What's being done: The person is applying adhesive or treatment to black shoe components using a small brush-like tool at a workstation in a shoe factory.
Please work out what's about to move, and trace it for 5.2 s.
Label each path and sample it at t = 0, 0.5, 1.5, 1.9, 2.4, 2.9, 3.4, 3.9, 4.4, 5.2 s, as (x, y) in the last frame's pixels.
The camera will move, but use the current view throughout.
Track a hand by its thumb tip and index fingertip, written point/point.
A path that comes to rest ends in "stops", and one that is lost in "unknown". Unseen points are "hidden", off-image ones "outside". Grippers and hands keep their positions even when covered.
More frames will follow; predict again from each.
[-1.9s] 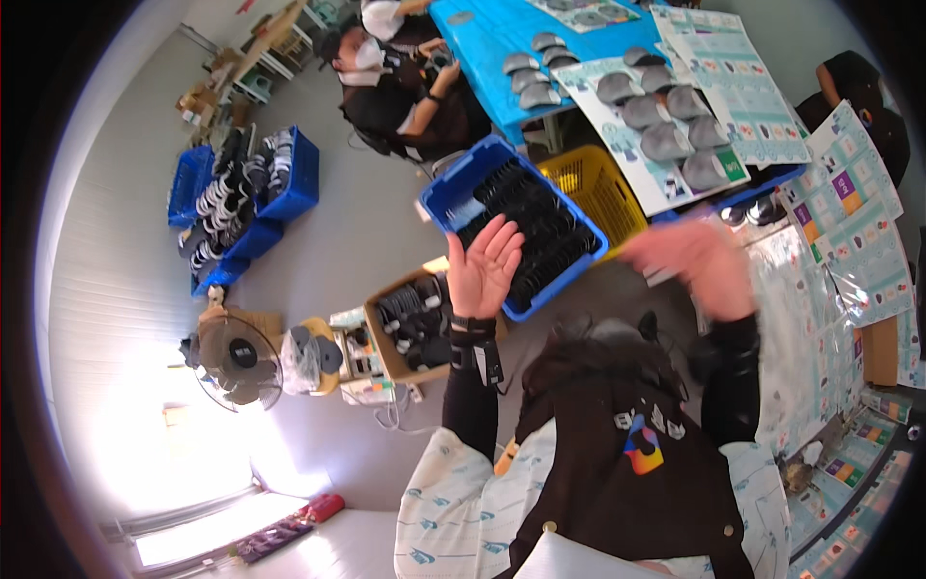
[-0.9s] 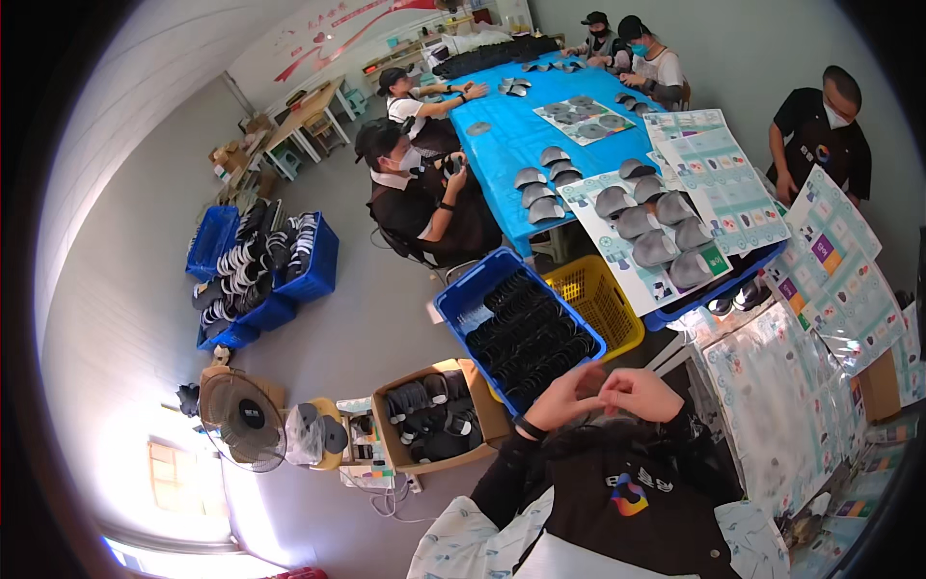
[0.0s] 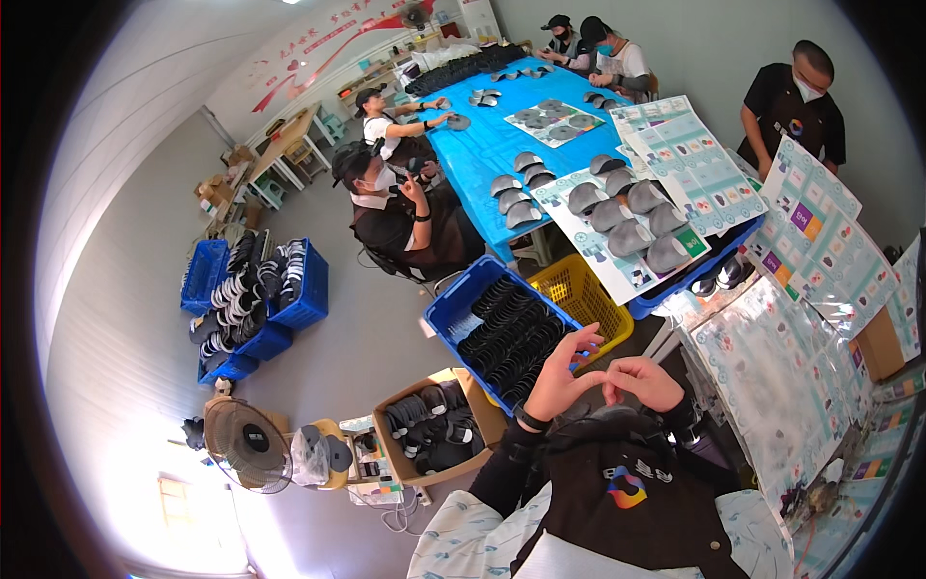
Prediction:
right hand: (609, 377)/(608, 392) (618, 376)/(615, 391) (628, 378)/(627, 391) (624, 379)/(622, 393) (615, 375)/(614, 387) (609, 372)/(607, 386) (608, 370)/(606, 372) stops

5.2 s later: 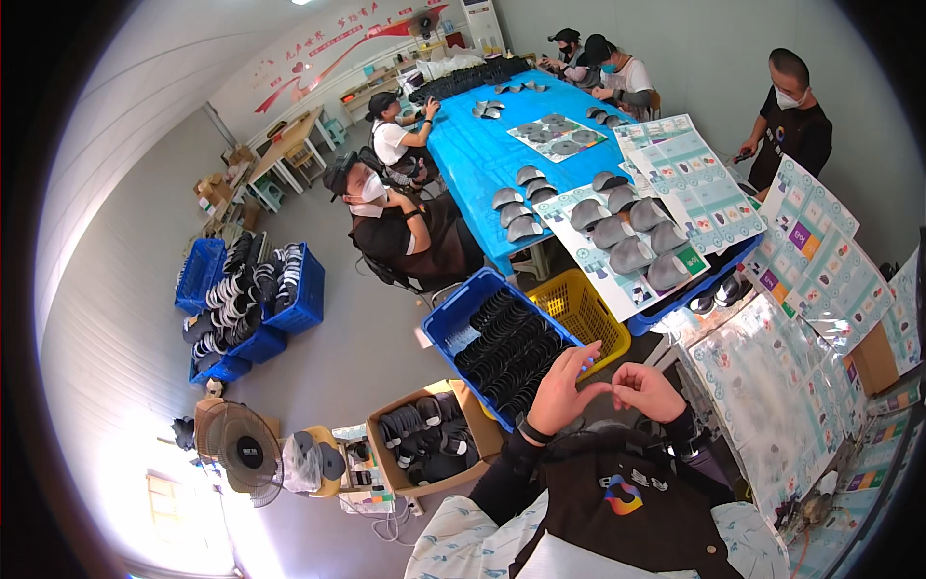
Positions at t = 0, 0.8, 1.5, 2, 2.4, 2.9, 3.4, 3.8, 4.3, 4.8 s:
black shoe toe cap: (702, 303) (702, 303) (702, 303) (696, 313) (726, 356) (702, 416) (751, 429) (779, 419) (786, 428) (786, 428)
adhesive spray gun with hoses: (786, 514) (786, 514) (786, 514) (786, 514) (786, 514) (786, 514) (779, 510) (782, 514) (815, 450) (818, 431)
left hand: (606, 387)/(599, 344) (575, 403)/(576, 405) (619, 397)/(612, 383) (639, 384)/(631, 368) (715, 364)/(711, 356) (704, 401)/(695, 402) (746, 421)/(738, 415) (773, 410)/(767, 405) (780, 418)/(775, 413) (776, 416)/(772, 416)
right hand: (613, 391)/(613, 390) (645, 343)/(641, 354) (704, 302)/(705, 296) (704, 313)/(707, 310) (732, 366)/(736, 364) (748, 497)/(751, 501) (757, 522)/(778, 515) (757, 529)/(773, 524) (800, 466)/(798, 461) (807, 446)/(806, 443)

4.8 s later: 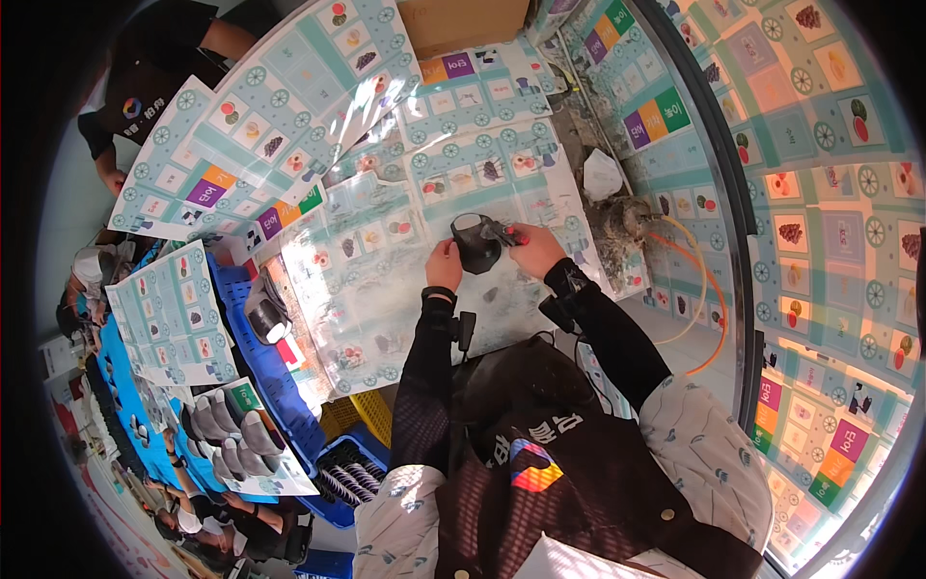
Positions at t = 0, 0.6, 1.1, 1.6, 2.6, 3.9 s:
adhesive spray gun with hoses: (501, 234) (510, 255) (510, 265) (522, 239) (497, 233) (501, 247)
left hand: (453, 243)/(452, 240) (457, 243)/(452, 238) (452, 244)/(448, 239) (466, 243)/(456, 238) (386, 296)/(383, 292) (391, 294)/(392, 290)
right hand: (514, 251)/(510, 234) (526, 264)/(525, 261) (520, 270)/(514, 266) (533, 254)/(530, 246) (505, 254)/(493, 239) (509, 260)/(496, 247)

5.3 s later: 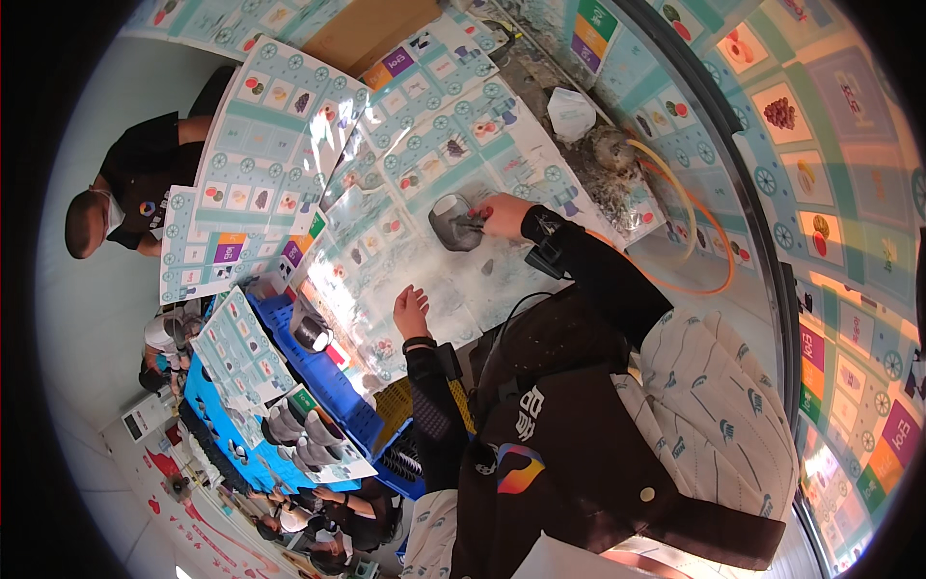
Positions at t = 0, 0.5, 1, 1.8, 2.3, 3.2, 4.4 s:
black shoe toe cap: (454, 223) (454, 223) (454, 223) (419, 228) (339, 397) (335, 487) (325, 485)
adhesive spray gun with hoses: (472, 221) (475, 213) (485, 231) (574, 217) hidden hidden (517, 320)
left hand: (409, 289)/(412, 284) (409, 291)/(411, 286) (405, 282)/(403, 284) (451, 236)/(385, 235) (382, 389)/(316, 407) (340, 473)/(339, 498) (330, 469)/(329, 500)
right hand: (489, 230)/(476, 219) (487, 226)/(476, 216) (502, 239)/(494, 229) (597, 234)/(592, 211) (533, 241)/(521, 232) (434, 316)/(428, 310) (433, 356)/(429, 350)

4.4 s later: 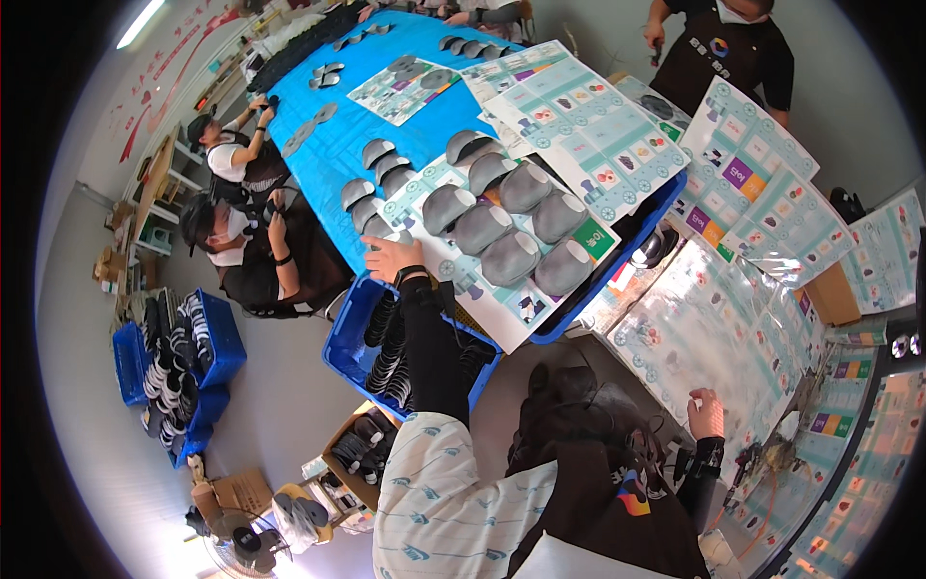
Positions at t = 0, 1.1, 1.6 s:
left hand: (417, 242)/(359, 241) (430, 229)/(371, 248) (433, 231)/(374, 248)
right hand: (693, 401)/(694, 396) (678, 396)/(680, 389) (676, 392)/(678, 384)

